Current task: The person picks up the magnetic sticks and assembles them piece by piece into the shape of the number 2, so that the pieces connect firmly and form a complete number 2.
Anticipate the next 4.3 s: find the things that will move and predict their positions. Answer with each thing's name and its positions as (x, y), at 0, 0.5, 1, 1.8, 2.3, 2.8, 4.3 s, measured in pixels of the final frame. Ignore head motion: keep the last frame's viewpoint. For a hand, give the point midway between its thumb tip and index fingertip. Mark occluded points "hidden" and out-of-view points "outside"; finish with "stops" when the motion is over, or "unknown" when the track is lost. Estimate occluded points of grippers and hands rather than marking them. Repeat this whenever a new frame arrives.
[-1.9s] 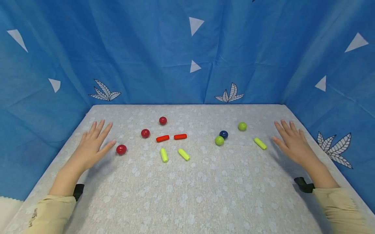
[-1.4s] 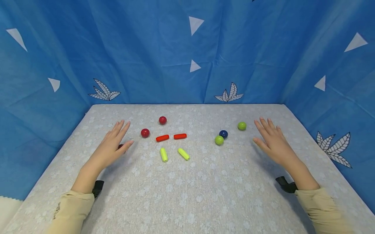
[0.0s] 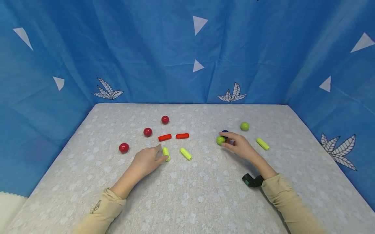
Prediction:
yellow-green magnetic stick: (166, 154) (166, 154) (167, 155) (167, 155) (168, 154) (168, 152) (186, 143)
left hand: (163, 153) (163, 152) (164, 153) (166, 154) (166, 154) (165, 152) (181, 145)

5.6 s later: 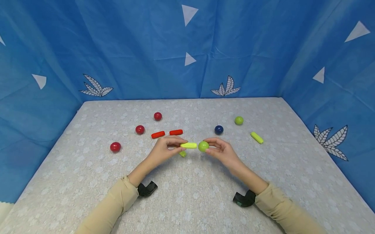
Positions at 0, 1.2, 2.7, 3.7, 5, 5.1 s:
yellow-green magnetic stick: (189, 146) (194, 152) hidden (189, 154) (173, 144) (174, 144)
green magnetic ball: (203, 146) (207, 154) hidden (202, 155) (186, 141) (186, 141)
red magnetic ball: (140, 129) (140, 129) (169, 139) (176, 153) (162, 144) (162, 144)
left hand: (185, 147) (188, 152) (170, 138) (187, 156) (176, 146) (176, 146)
right hand: (205, 147) (201, 155) unknown

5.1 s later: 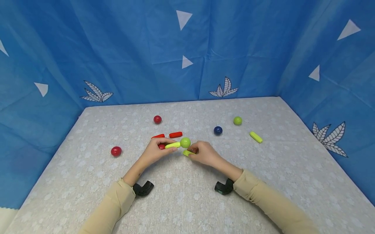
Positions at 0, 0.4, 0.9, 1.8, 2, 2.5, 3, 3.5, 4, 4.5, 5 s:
yellow-green magnetic stick: (173, 146) (173, 146) (173, 146) (178, 153) (179, 153) (183, 149) stops
green magnetic ball: (185, 142) (185, 143) (186, 144) (190, 153) (192, 153) (195, 149) stops
red magnetic ball: (162, 146) (162, 147) (163, 148) (168, 152) (168, 152) (171, 149) stops
yellow-green magnetic stick: (189, 154) (195, 158) (192, 160) (192, 166) (192, 167) (194, 162) (197, 161) stops
red magnetic ball: (116, 151) (116, 151) (116, 151) (116, 151) (116, 151) (116, 151) (116, 151) (116, 151) (115, 149) (122, 136) (153, 143)
left hand: (175, 148) (176, 148) (177, 149) (180, 155) (181, 155) (178, 150) (159, 134) (130, 134) (117, 148) (124, 136) (155, 145)
right hand: (187, 156) (194, 158) (191, 160) (189, 154) (189, 155) (193, 151) (194, 148) stops

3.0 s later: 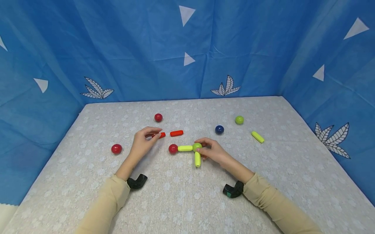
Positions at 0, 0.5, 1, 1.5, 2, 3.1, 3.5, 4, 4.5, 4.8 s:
red magnetic ball: (117, 149) (117, 149) (115, 147) (123, 135) (155, 142) (193, 171) stops
left hand: (160, 133) (131, 132) (117, 146) (125, 134) (156, 143) (194, 171) stops

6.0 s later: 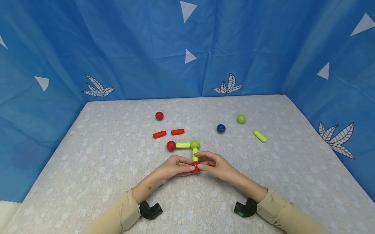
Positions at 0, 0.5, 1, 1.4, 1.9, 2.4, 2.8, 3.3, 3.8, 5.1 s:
red magnetic stick: (159, 135) (159, 135) (159, 135) (159, 135) (159, 134) (154, 133) (169, 155) (183, 166) stops
left hand: (194, 168) (193, 168) (159, 137) (149, 128) (155, 133) (151, 135) (164, 157) (178, 168) (179, 167) (153, 117)

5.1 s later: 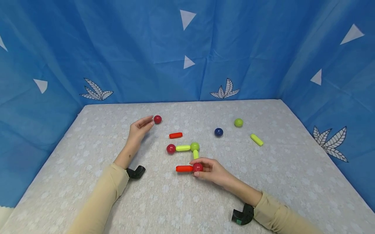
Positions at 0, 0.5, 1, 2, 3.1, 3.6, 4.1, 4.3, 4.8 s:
red magnetic ball: (158, 120) (158, 119) (158, 120) (163, 151) (170, 170) stops
left hand: (152, 119) (158, 117) (158, 119) (164, 151) (172, 170) stops
right hand: (191, 170) (191, 171) (191, 171) (192, 170) (192, 170) (193, 168) (205, 158) (223, 141) (256, 134)

